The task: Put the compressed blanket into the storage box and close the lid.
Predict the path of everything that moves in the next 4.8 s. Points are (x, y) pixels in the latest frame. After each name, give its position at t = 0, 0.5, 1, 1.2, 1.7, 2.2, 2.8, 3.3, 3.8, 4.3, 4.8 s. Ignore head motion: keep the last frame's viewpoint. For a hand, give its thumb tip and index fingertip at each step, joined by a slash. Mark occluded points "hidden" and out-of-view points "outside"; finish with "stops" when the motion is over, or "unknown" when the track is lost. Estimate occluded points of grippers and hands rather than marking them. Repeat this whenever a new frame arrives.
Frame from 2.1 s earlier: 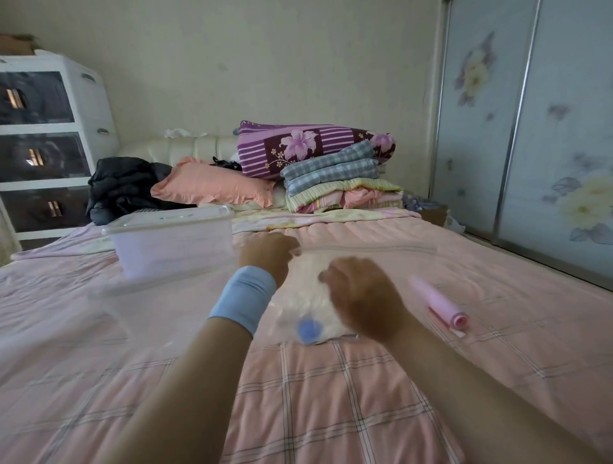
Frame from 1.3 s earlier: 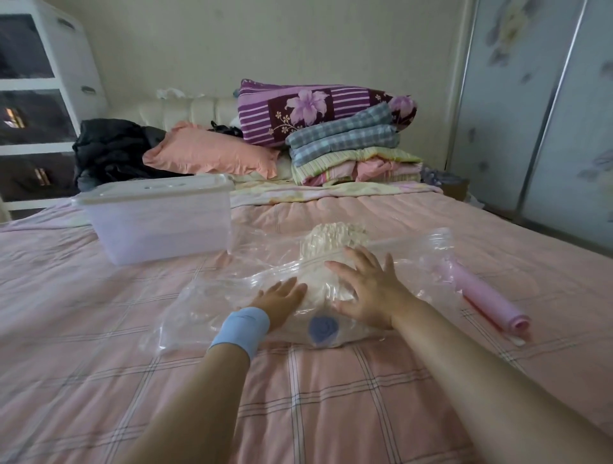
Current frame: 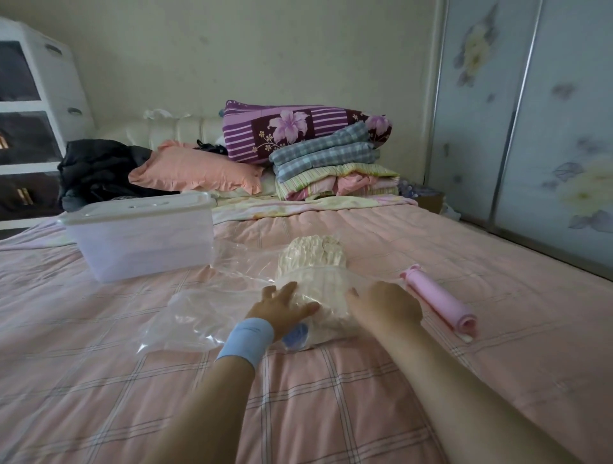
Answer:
vacuum bag with cream blanket: (311, 285) (313, 274) (265, 265) (228, 272) (222, 293) (226, 295) (241, 303) (254, 341) (250, 342) (226, 314) (226, 314)
left hand: (318, 305)/(296, 283) (306, 288)/(289, 279) (244, 277)/(240, 261) (185, 220)/(187, 203) (190, 306)/(176, 276) (200, 324)/(203, 311) (222, 334)/(221, 294) (239, 319)/(226, 296) (233, 299)/(226, 283) (170, 222)/(165, 202) (150, 228)/(143, 202)
right hand: (355, 287)/(371, 297) (343, 278)/(350, 288) (267, 278)/(290, 238) (231, 296)/(249, 239) (237, 351)/(240, 292) (209, 350)/(214, 343) (276, 303)/(263, 295) (253, 319)/(258, 287) (236, 295)/(252, 284) (210, 229)/(196, 214) (203, 214)/(187, 208)

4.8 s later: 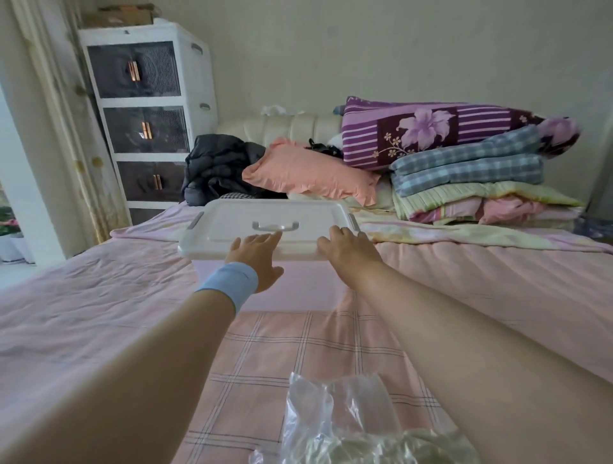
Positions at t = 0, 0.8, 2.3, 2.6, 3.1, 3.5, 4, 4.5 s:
translucent plastic storage box: (278, 279) (478, 366) (458, 360) stops
white box lid with grey handle: (273, 227) (450, 278) (443, 275) (446, 284) (453, 289) (465, 284) (461, 263) outside
left hand: (282, 264)/(277, 227) (534, 305)/(507, 281) (355, 291)/(347, 277) (319, 267)/(314, 278) (318, 271)/(317, 263) (393, 288)/(374, 253) (438, 290)/(446, 268) outside
right hand: (349, 254)/(328, 241) (566, 332)/(568, 329) (375, 291)/(372, 266) (375, 299)/(357, 276) (375, 304)/(357, 277) (404, 326)/(399, 282) (514, 304)/(504, 277) outside

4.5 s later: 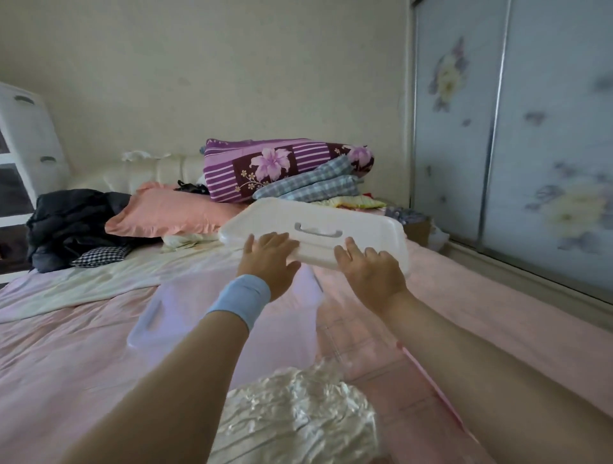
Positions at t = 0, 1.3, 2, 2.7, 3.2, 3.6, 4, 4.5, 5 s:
vacuum bag with cream blanket: (292, 426) (266, 453) outside outside (221, 307) (233, 296) (235, 316) (247, 318) (253, 309)
white box lid with grey handle: (316, 234) (366, 261) stops
left hand: (297, 258)/(297, 235) (240, 406)/(226, 371) (246, 445)/(226, 420) outside/(215, 445) (143, 218)/(172, 206) (195, 241)/(195, 212) (200, 281)/(200, 246) (210, 316)/(219, 279) (264, 300)/(261, 257)
right hand: (365, 277)/(352, 262) (279, 414)/(252, 378) (269, 440)/(262, 404) outside/(258, 452) (201, 204)/(205, 201) (237, 242)/(231, 221) (231, 276)/(233, 241) (259, 289)/(239, 256) (277, 275)/(271, 247)

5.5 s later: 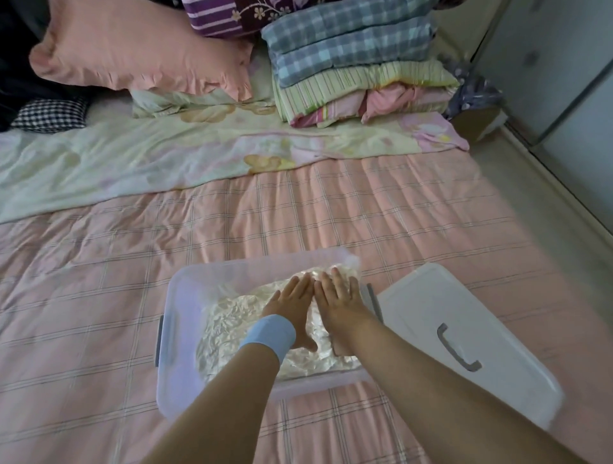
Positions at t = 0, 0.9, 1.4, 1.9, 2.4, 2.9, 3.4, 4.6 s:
vacuum bag with cream blanket: (278, 325) (275, 329) (273, 328) (286, 344) stops
white box lid with grey handle: (463, 349) (463, 349) (463, 349) (463, 349) (484, 357) (488, 321) (400, 238) (260, 307)
left hand: (318, 343)/(312, 276) (269, 369)/(271, 301) (266, 368)/(270, 300) (337, 298)/(335, 280) (454, 374)/(456, 343) (446, 351)/(455, 309) (344, 245)/(379, 220) (250, 375)/(251, 313)
right hand: (327, 334)/(322, 275) (287, 363)/(281, 296) (284, 362)/(276, 297) (360, 315)/(341, 286) (459, 411)/(468, 356) (470, 364)/(472, 327) (441, 280)/(408, 251) (332, 352)/(297, 316)

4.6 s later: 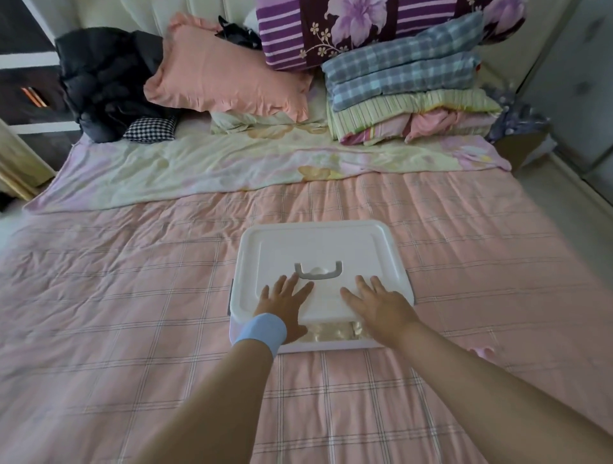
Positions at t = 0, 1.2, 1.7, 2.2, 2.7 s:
white box lid with grey handle: (319, 270) (317, 294) (314, 296) (326, 294) (328, 293)
left hand: (306, 325)/(309, 278) (356, 315)/(353, 270) (351, 316)/(350, 273) (249, 300)/(247, 280) (234, 306)/(234, 277)
right hand: (374, 317)/(346, 285) (392, 297)/(400, 275) (408, 299)/(400, 273) (269, 335)/(267, 288) (270, 336)/(267, 289)

